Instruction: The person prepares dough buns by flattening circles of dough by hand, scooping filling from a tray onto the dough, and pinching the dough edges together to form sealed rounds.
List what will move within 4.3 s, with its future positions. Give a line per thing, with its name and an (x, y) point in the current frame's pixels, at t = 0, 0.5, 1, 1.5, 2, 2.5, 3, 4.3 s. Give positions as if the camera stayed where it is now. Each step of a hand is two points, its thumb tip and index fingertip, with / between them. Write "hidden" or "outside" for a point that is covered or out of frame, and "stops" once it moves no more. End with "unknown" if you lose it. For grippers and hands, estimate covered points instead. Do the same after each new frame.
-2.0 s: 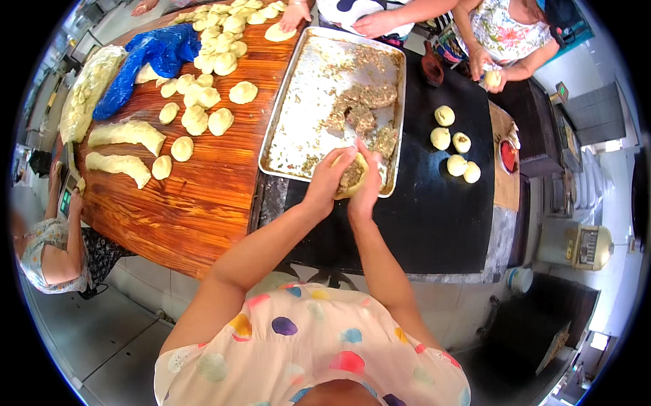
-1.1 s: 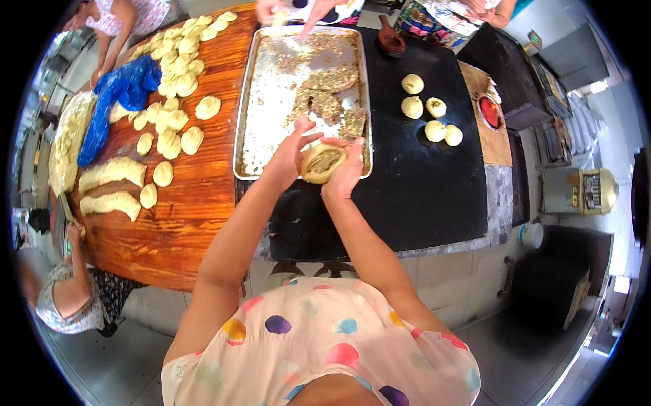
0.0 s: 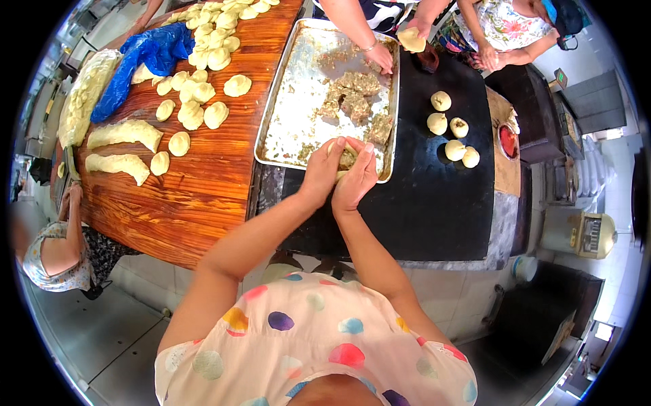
filled dough bun: (346, 160) (354, 161) (355, 165) (352, 175) (361, 184) (366, 188) (340, 177) (329, 189)
left hand: (339, 138)/(347, 143) (355, 147)/(357, 144) (360, 140)/(353, 123) (359, 163)/(367, 156) (368, 175)/(375, 162) (352, 147)/(375, 153) (328, 141)/(355, 141) (311, 157)/(334, 154)
right hand: (371, 147)/(349, 140) (397, 151)/(363, 138) (333, 174)/(373, 127) (335, 185)/(360, 135) (344, 195)/(350, 156) (348, 186)/(364, 166) (334, 169)/(345, 164) (337, 168)/(332, 170)

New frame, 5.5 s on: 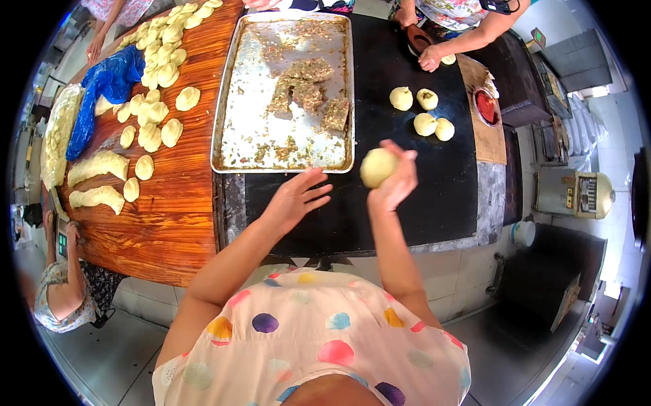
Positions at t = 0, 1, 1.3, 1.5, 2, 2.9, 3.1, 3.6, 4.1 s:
filled dough bun: (379, 167) (410, 133) stops
round dough piece: (172, 132) (172, 132) (172, 130) (167, 136) (334, 214) (335, 218) (343, 216) stops
round dough piece: (131, 189) (131, 189) (136, 181) (137, 185) (272, 218) (288, 219) (290, 216) (287, 215) (282, 213)
left hand: (307, 168)/(322, 173) (131, 189)/(135, 193) (138, 177)/(141, 185) (138, 186)/(141, 188) (268, 213)/(270, 210) (291, 227)/(297, 212) (290, 228)/(297, 209) (290, 236)/(294, 216) (302, 226)/(304, 215)
right hand: (415, 152)/(389, 146) (203, 128)/(207, 122) (184, 114)/(193, 117) (174, 133)/(186, 127) (347, 208)/(348, 205) (336, 185)/(356, 175) (332, 178)/(355, 171) (333, 196)/(352, 180) (356, 212)/(366, 209)

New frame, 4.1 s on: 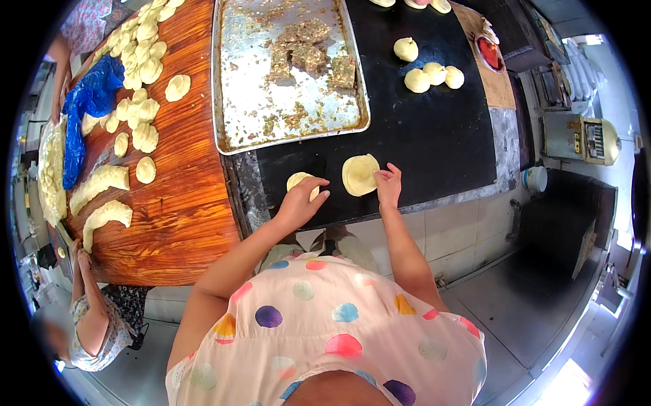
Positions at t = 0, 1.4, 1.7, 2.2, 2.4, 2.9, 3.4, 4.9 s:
round dough piece: (360, 175) (235, 176) (234, 156) (248, 132) (250, 127) (281, 128) (296, 129) (339, 127)
portion of brown filling: (281, 65) (274, 72) (244, 96) (239, 133) (240, 127) (276, 134) (290, 133) (335, 131)
left hand: (326, 195)/(325, 183) (223, 169)/(232, 163) (222, 145)/(235, 139) (231, 120)/(248, 111) (238, 115)/(251, 107) (271, 117)/(277, 106) (280, 117)/(289, 109) (325, 106)/(337, 110)
right hand: (376, 171)/(385, 165) (271, 87)/(283, 65) (252, 100)/(262, 82) (249, 137)/(251, 111) (266, 118)/(264, 97) (297, 104)/(285, 95) (312, 105)/(297, 99) (348, 109)/(341, 101)

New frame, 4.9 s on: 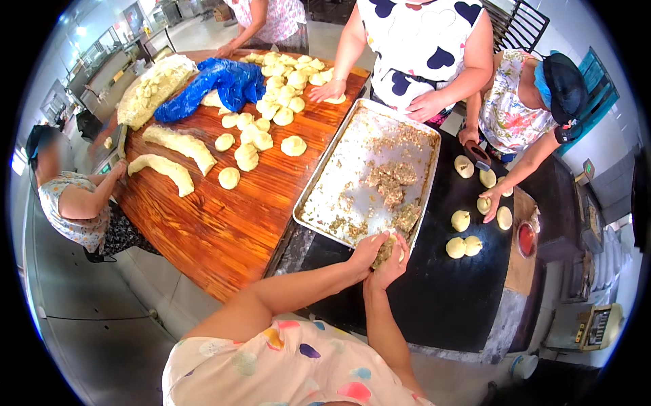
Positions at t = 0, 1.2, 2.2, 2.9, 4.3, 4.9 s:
round dough piece: (387, 251) (369, 235) (377, 239) (369, 232) (377, 261) (376, 259)
portion of brown filling: (384, 252) hidden (378, 235) (369, 228) (378, 265) hidden
left hand: (386, 232)/(391, 240) (367, 221)/(375, 225) (381, 213)/(390, 227) (377, 210)/(384, 221) (387, 256)/(402, 246) (381, 227)/(401, 226)
right hand: (399, 242)/(397, 235) (377, 223)/(375, 220) (410, 227)/(389, 217) (367, 234)/(387, 219) (361, 261)/(387, 237) (356, 256)/(385, 233)

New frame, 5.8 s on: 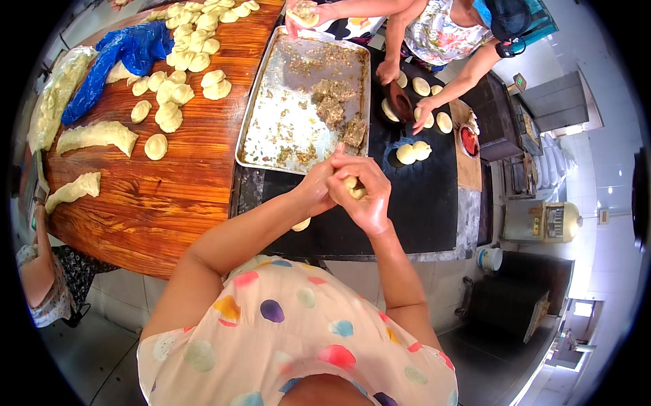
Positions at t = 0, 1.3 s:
right hand: (330, 183)/(343, 172) (345, 172)/(351, 156)

